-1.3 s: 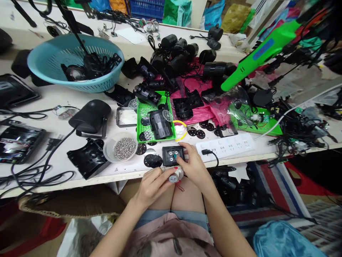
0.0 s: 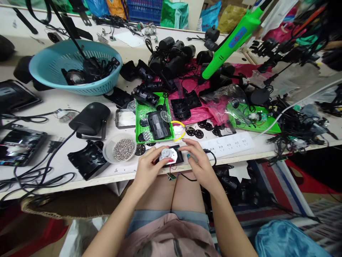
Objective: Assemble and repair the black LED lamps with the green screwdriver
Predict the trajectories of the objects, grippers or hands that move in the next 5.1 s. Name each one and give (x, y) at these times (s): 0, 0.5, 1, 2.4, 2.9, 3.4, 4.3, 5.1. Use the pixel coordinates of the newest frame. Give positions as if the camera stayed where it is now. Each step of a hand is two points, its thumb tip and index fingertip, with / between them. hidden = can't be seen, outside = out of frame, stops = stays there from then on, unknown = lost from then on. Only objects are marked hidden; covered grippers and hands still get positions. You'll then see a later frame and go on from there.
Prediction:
green electric screwdriver: (232, 43) (232, 43) (248, 73) (219, 177) (197, 178) (191, 141) (186, 128) (193, 137)
left hand: (170, 157)/(170, 148) (176, 158)/(174, 148) (175, 159)/(174, 146) (163, 177)/(161, 166) (165, 181)/(168, 168) (176, 168)/(167, 148) (174, 159)/(172, 148) (157, 165)/(154, 153)
right hand: (191, 159)/(179, 151) (215, 146)/(210, 138) (252, 65)/(240, 61) (208, 175)/(194, 170) (222, 206)/(182, 159) (207, 161)/(171, 134) (189, 141)/(167, 134) (203, 145)/(165, 127)

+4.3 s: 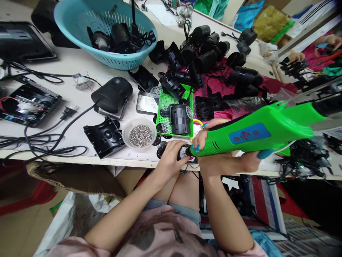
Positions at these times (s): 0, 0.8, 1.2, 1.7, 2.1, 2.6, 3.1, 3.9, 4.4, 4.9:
green electric screwdriver: (248, 133) hidden (214, 128) hidden hidden hidden (331, 164) (298, 143) (281, 133) outside
left hand: (188, 156)/(189, 145) (174, 159)/(174, 146) (162, 157)/(166, 149) (174, 154)/(176, 151) (181, 162)/(180, 163) (194, 173)/(194, 164) (189, 162)/(192, 146) (190, 162)/(192, 147) (189, 162)/(191, 146) (189, 166)/(190, 142)
right hand: (249, 148)/(207, 132) (274, 158)/(217, 126) (227, 132)/(198, 116) (324, 182)/(232, 132) outside/(255, 148) outside/(270, 161) (306, 170)/(235, 137) (298, 153)/(242, 132) (277, 143)/(222, 132) (242, 140)/(273, 124)

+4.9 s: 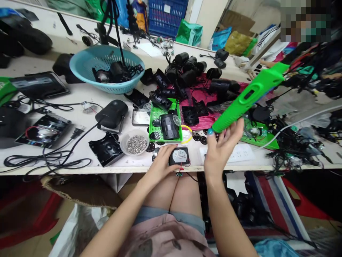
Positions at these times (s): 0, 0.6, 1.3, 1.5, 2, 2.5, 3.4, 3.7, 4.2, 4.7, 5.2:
green electric screwdriver: (250, 96) outside stops
round white LED motor module: (180, 156) (177, 156) (188, 166) (184, 160) (184, 171) (181, 171) (174, 159) (174, 161) (177, 162) (178, 160) (175, 162)
black perforated disc: hidden hidden hidden hidden hidden hidden hidden hidden hidden (169, 100) (179, 160)
left hand: (182, 167)/(179, 146) (180, 166)/(180, 148) (192, 177)/(195, 163) (189, 173)/(190, 157) (187, 191)/(191, 172) (183, 190)/(188, 172) (182, 166)/(183, 153) (177, 168)/(181, 154) (177, 171)/(181, 155) (177, 167)/(182, 155) (175, 167)/(181, 155)
right hand: (211, 135)/(232, 120) (183, 156)/(180, 149) (193, 173)/(190, 171) (201, 187)/(196, 175) (201, 205)/(193, 192) (198, 206)/(191, 194) (217, 177)/(202, 175) (187, 138)/(181, 137) (160, 98)/(164, 98) (168, 103)/(169, 101) (180, 162)/(178, 158)

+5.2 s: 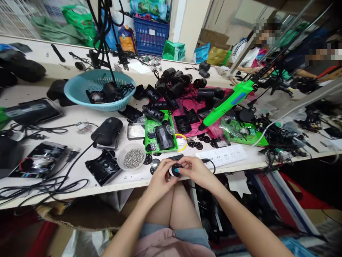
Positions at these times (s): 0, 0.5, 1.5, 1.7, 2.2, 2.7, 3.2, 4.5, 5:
round white LED motor module: (174, 171) (174, 171) (176, 169) (176, 168) (176, 167) (177, 168) (177, 166) (179, 167) (181, 168)
left hand: (174, 177)/(179, 163) (175, 176)/(179, 164) (177, 175)/(180, 163) (178, 175)/(179, 163) (178, 173)/(177, 155) (179, 173)/(179, 152) (180, 172)/(177, 153) (183, 172)/(183, 160) (184, 172)/(182, 162)
right hand: (178, 171)/(176, 168) (178, 171)/(176, 166) (179, 169)/(176, 166) (179, 168)/(179, 164) (176, 168)/(180, 161) (182, 170)/(180, 159) (180, 166)/(180, 160) (181, 166)/(183, 156) (206, 135)/(209, 127)

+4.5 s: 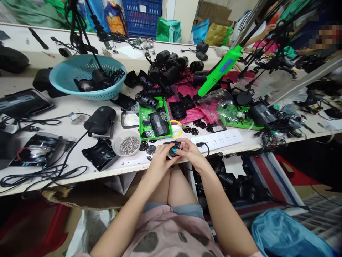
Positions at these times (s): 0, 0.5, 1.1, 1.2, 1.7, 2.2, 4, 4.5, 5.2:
green electric screwdriver: (220, 71) (220, 71) (211, 96) (220, 102) (220, 129) (215, 130) hidden (252, 117) (251, 120)
round white LED motor module: (173, 151) (175, 152) (174, 153) (174, 153) (174, 153) (174, 154) (174, 153) (183, 163) (202, 178)
black perforated disc: (174, 150) (176, 151) (174, 152) (175, 152) (175, 152) (175, 152) (176, 151) (185, 161) (203, 175)
left hand: (177, 156)/(177, 145) (178, 156)/(176, 147) (177, 156)/(176, 147) (178, 157)/(176, 147) (179, 157)/(177, 147) (179, 157)/(177, 147) (178, 157)/(175, 144) (189, 170)/(190, 159) (206, 188)/(207, 179)
right hand: (174, 151)/(177, 142) (197, 118)/(202, 111) (198, 103)/(203, 97) (204, 112)/(205, 103) (250, 136)/(194, 123) (243, 136)/(190, 127) unknown

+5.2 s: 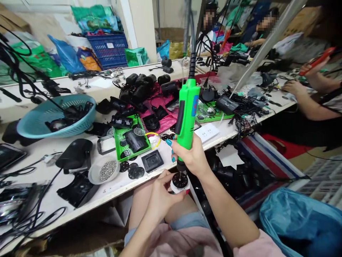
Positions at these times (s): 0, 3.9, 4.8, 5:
green electric screwdriver: (186, 120) (148, 80) stops
round white LED motor module: (180, 184) (151, 187) (144, 187) (146, 187)
black lamp housing shell: hidden (152, 189) (146, 189) (146, 185)
left hand: (185, 192)/(185, 183) (136, 176)/(148, 168) (148, 183)/(143, 170) (152, 186)/(141, 169)
right hand: (166, 142)/(174, 140) (163, 180)/(159, 187) (158, 183)/(155, 191) (161, 183)/(157, 189)

